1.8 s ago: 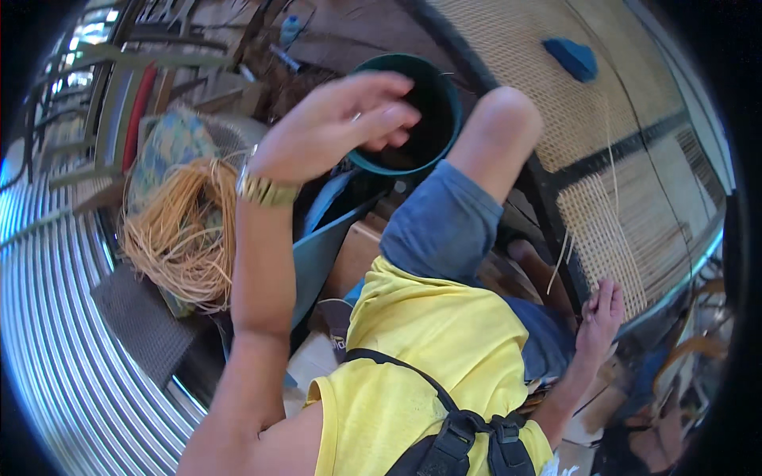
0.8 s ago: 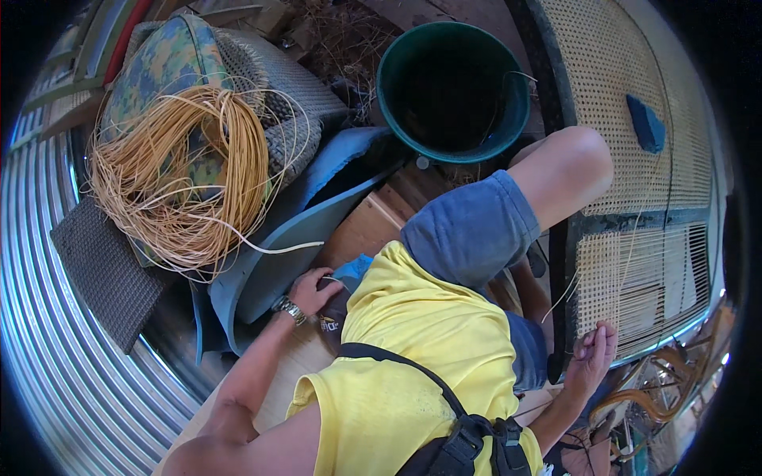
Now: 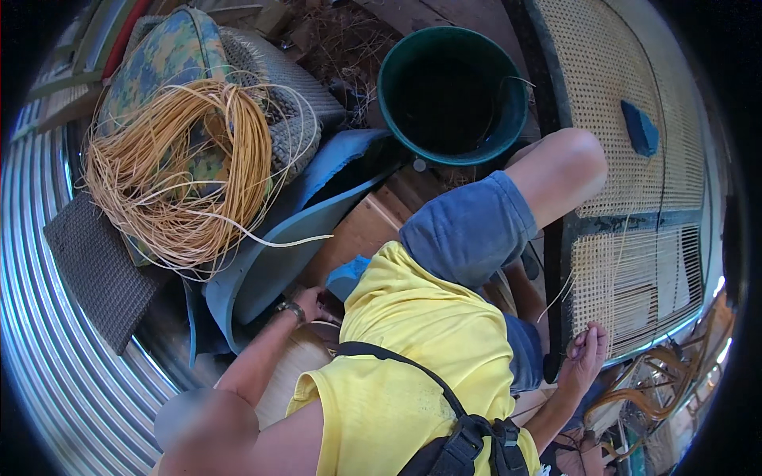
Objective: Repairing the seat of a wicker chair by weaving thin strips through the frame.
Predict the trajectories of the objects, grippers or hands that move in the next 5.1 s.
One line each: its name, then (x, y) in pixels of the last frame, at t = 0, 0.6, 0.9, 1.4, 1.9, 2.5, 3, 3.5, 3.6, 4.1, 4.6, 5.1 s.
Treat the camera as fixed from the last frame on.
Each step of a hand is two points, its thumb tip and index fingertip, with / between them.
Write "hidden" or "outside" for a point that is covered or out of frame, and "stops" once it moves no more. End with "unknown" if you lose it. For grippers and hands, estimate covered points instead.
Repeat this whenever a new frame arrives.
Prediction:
thin cane strip: (617, 264) (608, 256) (610, 260) (610, 263) (616, 267) (613, 267) (605, 255) (604, 249) (601, 244) (600, 254) (597, 249) (605, 251)
notched wooden block tool: hidden hidden hidden hidden (586, 265) (568, 245) (588, 187) (586, 190) (584, 189) (587, 182) (598, 192) (613, 181)
left hand: (333, 316)/(328, 299) (368, 272)/(368, 257) (340, 276)/(342, 262) (304, 282)/(311, 263) (604, 241)/(614, 213) (588, 234)/(592, 227) (607, 189)/(610, 170) (592, 189)/(598, 160) (588, 192)/(594, 164) (590, 180)/(593, 156) (588, 213)/(597, 166) (599, 202)/(609, 169)
right hand: (594, 331)/(592, 325) (578, 320)/(573, 314) (575, 308)/(572, 305) (573, 304)/(570, 300) (573, 306)/(571, 302) (574, 300)/(573, 293) (565, 290)/(565, 285) (566, 282)/(565, 277) (567, 280)/(565, 274) (563, 288)/(562, 283) stops

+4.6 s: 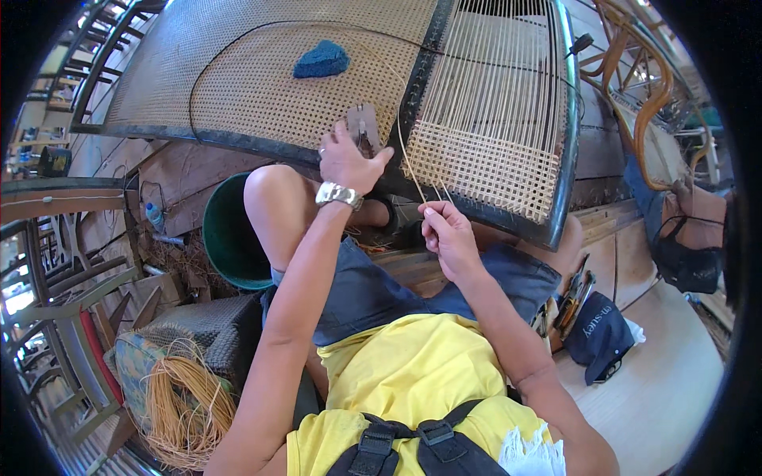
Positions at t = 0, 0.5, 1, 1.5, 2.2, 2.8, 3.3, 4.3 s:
thin cane strip: (406, 155) (412, 145) (412, 136) (423, 140) (423, 116) (374, 98) (417, 103) (429, 118)
notched wooden block tool: (363, 132) (361, 109) (383, 116) (356, 112) (361, 114) (369, 117) (371, 119) (343, 112)
left hand: (380, 150)/(339, 126) (379, 131)/(348, 111) (383, 142)/(357, 116) (373, 130)/(345, 125) (362, 122)/(331, 123) (373, 110)/(355, 124) (370, 108)/(360, 102) (333, 116)/(346, 115)
right hand: (428, 210)/(422, 209) (436, 205)/(429, 205) (433, 194)/(427, 192) (440, 192)/(434, 192) (442, 169)/(436, 167) (391, 133)/(387, 133) (426, 148)/(422, 148) (437, 167)/(432, 167)

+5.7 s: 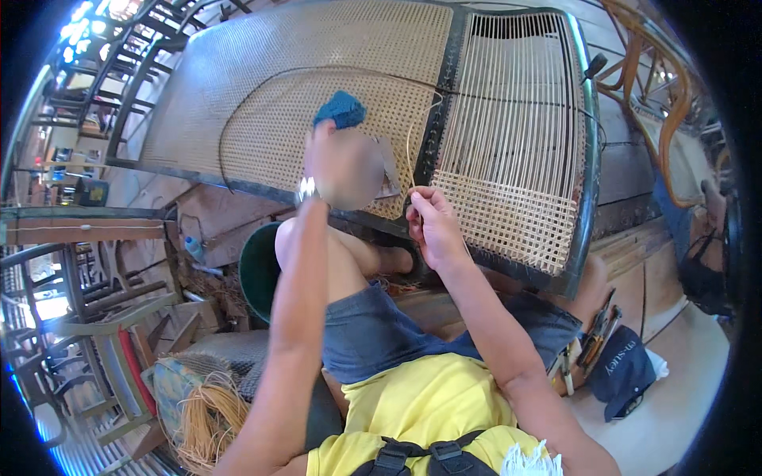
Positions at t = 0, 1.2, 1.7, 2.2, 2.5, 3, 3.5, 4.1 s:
thin cane strip: (410, 149) (345, 127) (329, 123) (349, 135) (357, 140) (357, 143) (344, 125) (417, 199)
left hand: (359, 143)/(330, 123) outside (353, 123)/(356, 141) (367, 124)/(369, 121) (375, 125)/(376, 125) (380, 135)/(378, 133) (312, 109)/(295, 90) (373, 170)/(374, 143)
right hand: (415, 194)/(412, 195) (377, 200)/(378, 205) (376, 169)/(376, 177) (384, 179)/(384, 186) (388, 186)/(391, 193) (392, 200)/(397, 203) (385, 199)/(387, 208) (381, 229)/(390, 227)

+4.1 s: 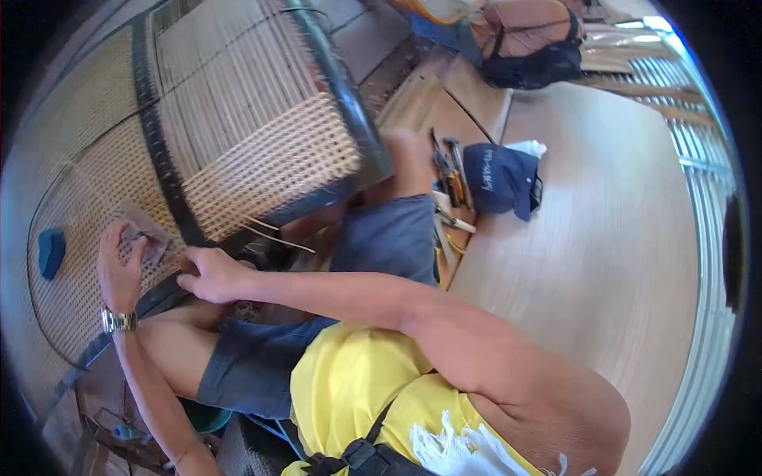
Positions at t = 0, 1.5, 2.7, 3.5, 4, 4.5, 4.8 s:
thin cane strip: (161, 246) (78, 255) (89, 237) (91, 257) (148, 307) (147, 281) (138, 281)
small flat metal blade: hidden (242, 244) (138, 241) (137, 231) (137, 225) (139, 231) (142, 224)
left hand: (134, 244)/(117, 222) (260, 268)/(269, 243) (129, 253)/(131, 252) (130, 246)/(129, 234) (130, 243)/(129, 231) (129, 243)/(130, 233) (132, 233)/(134, 234)
right hand: (181, 284)/(187, 273) (286, 279)/(279, 275) (170, 250)/(183, 253) (165, 257)/(175, 253) (250, 300)/(261, 286) (168, 251)/(182, 243) (163, 258)/(175, 257)

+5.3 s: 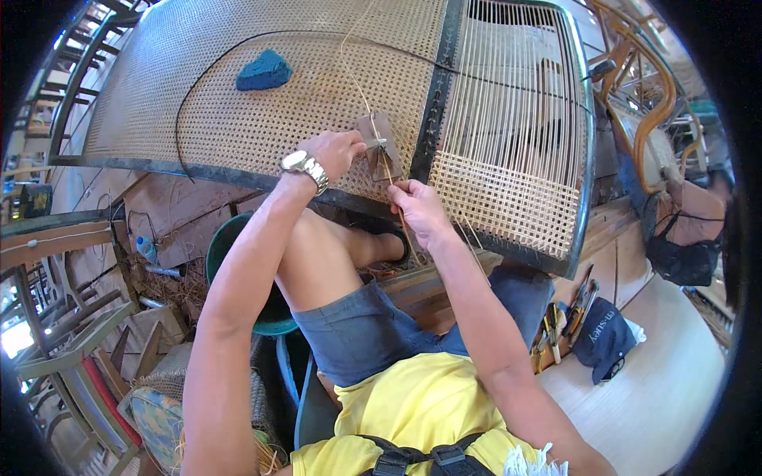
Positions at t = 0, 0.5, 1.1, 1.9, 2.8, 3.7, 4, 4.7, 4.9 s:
thin cane strip: (385, 164) (389, 177) (401, 182) (380, 132) (374, 118) (370, 118) (368, 119) (388, 174) (396, 203)
small flat metal blade: (373, 144) (375, 145) (342, 110) hidden (346, 75) (360, 135) (372, 147) stops
left hand: (362, 145)/(356, 143) (364, 147)/(355, 148) (339, 120)/(328, 132) (366, 80)/(355, 88) (367, 90)/(362, 95) (348, 143)/(346, 146) (366, 150)/(359, 151) stops
right hand: (388, 187)/(388, 188) (400, 214)/(405, 216) (418, 244)/(426, 230) (395, 202)/(393, 208) (392, 185)/(397, 192) (391, 180)/(390, 198) (392, 178)/(390, 196) (408, 225)/(409, 239) (425, 287)/(430, 298)

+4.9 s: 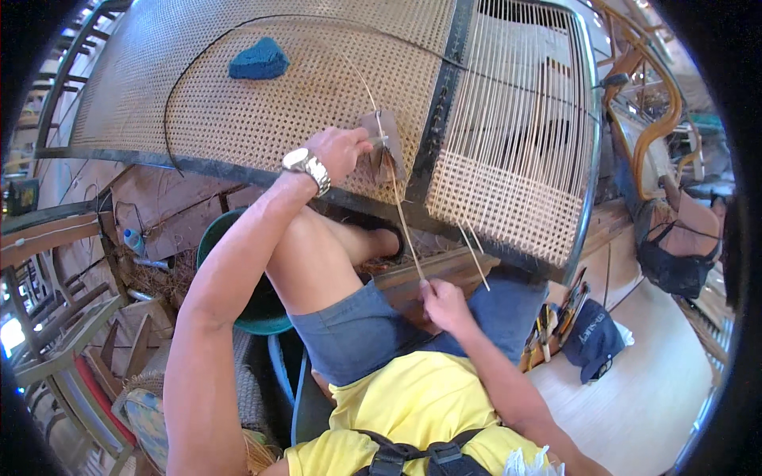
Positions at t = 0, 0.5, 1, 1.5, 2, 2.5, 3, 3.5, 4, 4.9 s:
thin cane strip: (399, 208) (381, 185) (386, 168) (398, 208) (393, 167) (394, 186) (394, 206) (387, 170) (408, 218) (484, 280)
small flat metal blade: (375, 142) (372, 142) (372, 141) (373, 141) (377, 141) (372, 140) (369, 143) (371, 142) (368, 141) (402, 241)
left hand: (367, 148)/(358, 148) (364, 146)/(356, 146) (365, 146)/(357, 146) (365, 146)/(358, 146) (369, 146)/(361, 147) (364, 147)/(354, 148) (361, 146)/(352, 145) (362, 145)/(352, 147) (356, 147)/(349, 148) (412, 267)/(408, 270)
right hand: (420, 287)/(424, 297) (387, 182)/(386, 196) (386, 177)/(374, 198) (416, 268)/(426, 274) (397, 186)/(399, 204) (412, 209)/(427, 194) (413, 260)/(416, 271) (394, 181)/(389, 192) (453, 310)/(450, 327) (503, 319)/(498, 313)

